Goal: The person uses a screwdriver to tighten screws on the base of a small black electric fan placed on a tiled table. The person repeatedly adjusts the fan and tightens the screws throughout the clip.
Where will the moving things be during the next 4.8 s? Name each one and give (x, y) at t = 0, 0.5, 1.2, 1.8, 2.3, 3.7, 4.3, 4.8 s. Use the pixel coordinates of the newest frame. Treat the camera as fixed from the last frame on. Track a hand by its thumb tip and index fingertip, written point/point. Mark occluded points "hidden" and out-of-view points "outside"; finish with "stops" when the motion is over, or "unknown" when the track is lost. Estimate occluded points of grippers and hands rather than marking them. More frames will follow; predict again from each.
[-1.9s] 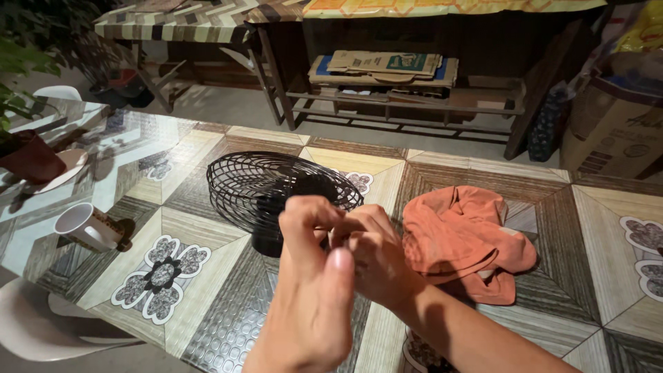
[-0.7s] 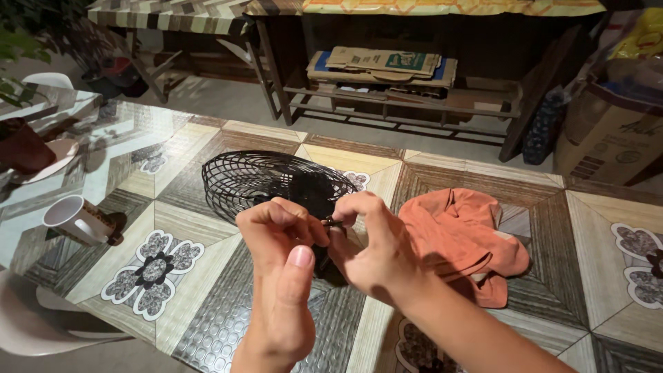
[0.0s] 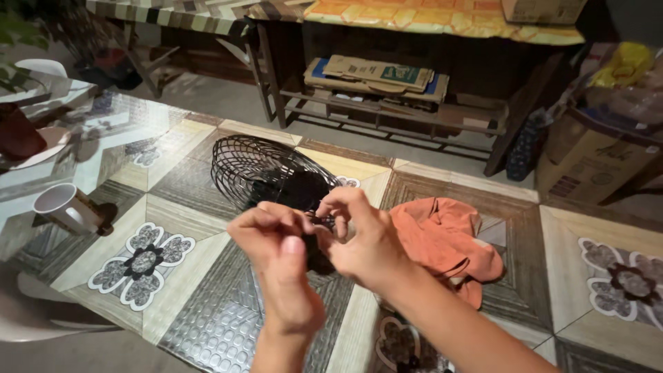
small black electric fan: (278, 189) (261, 194) (267, 202) (282, 197) (288, 187) stops
left hand: (294, 238)/(274, 217) (301, 200)/(296, 190) (307, 208)/(302, 195) (316, 213)/(306, 196) (310, 217)/(306, 200) (317, 239)/(306, 205) (315, 241)/(310, 206) (311, 242)/(305, 203)
right hand: (318, 232)/(330, 204) (310, 222)/(324, 211) (324, 231)/(331, 206) (428, 320)/(422, 307) (391, 360)/(384, 330) (338, 237)/(340, 224) (329, 225)/(335, 221) (338, 232)/(340, 227)

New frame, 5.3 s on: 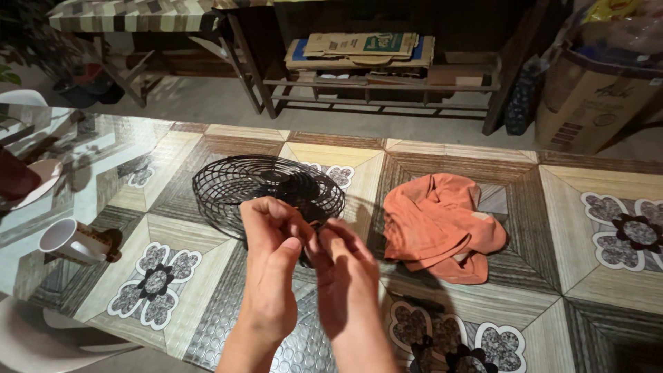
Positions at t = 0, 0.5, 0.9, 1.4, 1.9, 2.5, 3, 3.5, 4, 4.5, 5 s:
small black electric fan: (269, 200) (270, 199) (274, 200) (281, 205) (283, 202) (287, 204) (282, 202) (284, 201) (282, 203) stops
left hand: (293, 247)/(285, 218) (323, 235)/(296, 215) (319, 233)/(301, 210) (318, 230)/(299, 212) (319, 225)/(297, 208) (320, 228)/(292, 212) (319, 226)/(292, 212) (302, 234)/(287, 212) (305, 232)/(287, 215) stops
right hand: (334, 233)/(333, 224) (328, 232)/(323, 229) (324, 234)/(322, 234) (341, 254)/(338, 241) (437, 351)/(434, 330) (359, 248)/(351, 238) (329, 233)/(324, 229) (332, 234)/(331, 230) (333, 235)/(331, 234) (331, 237)/(332, 235) (328, 241)/(330, 235)

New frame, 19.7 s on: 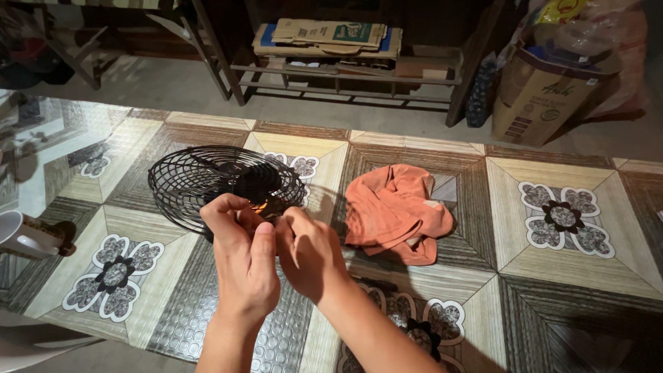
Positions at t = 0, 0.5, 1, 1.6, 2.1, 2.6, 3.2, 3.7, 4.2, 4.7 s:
black-handled screwdriver: (374, 284) (357, 265) (341, 247) (322, 249) (319, 244) (308, 242) (305, 244) (320, 244) (317, 240) (314, 239)
right hand: (278, 222)/(286, 232) (356, 280)/(346, 247) (345, 257)/(348, 244) (323, 252)/(326, 238) (320, 248)/(326, 235) (314, 239)/(322, 234) (306, 237)/(318, 235) (316, 241)/(324, 235) (312, 238)/(319, 233) (314, 236)/(317, 232)

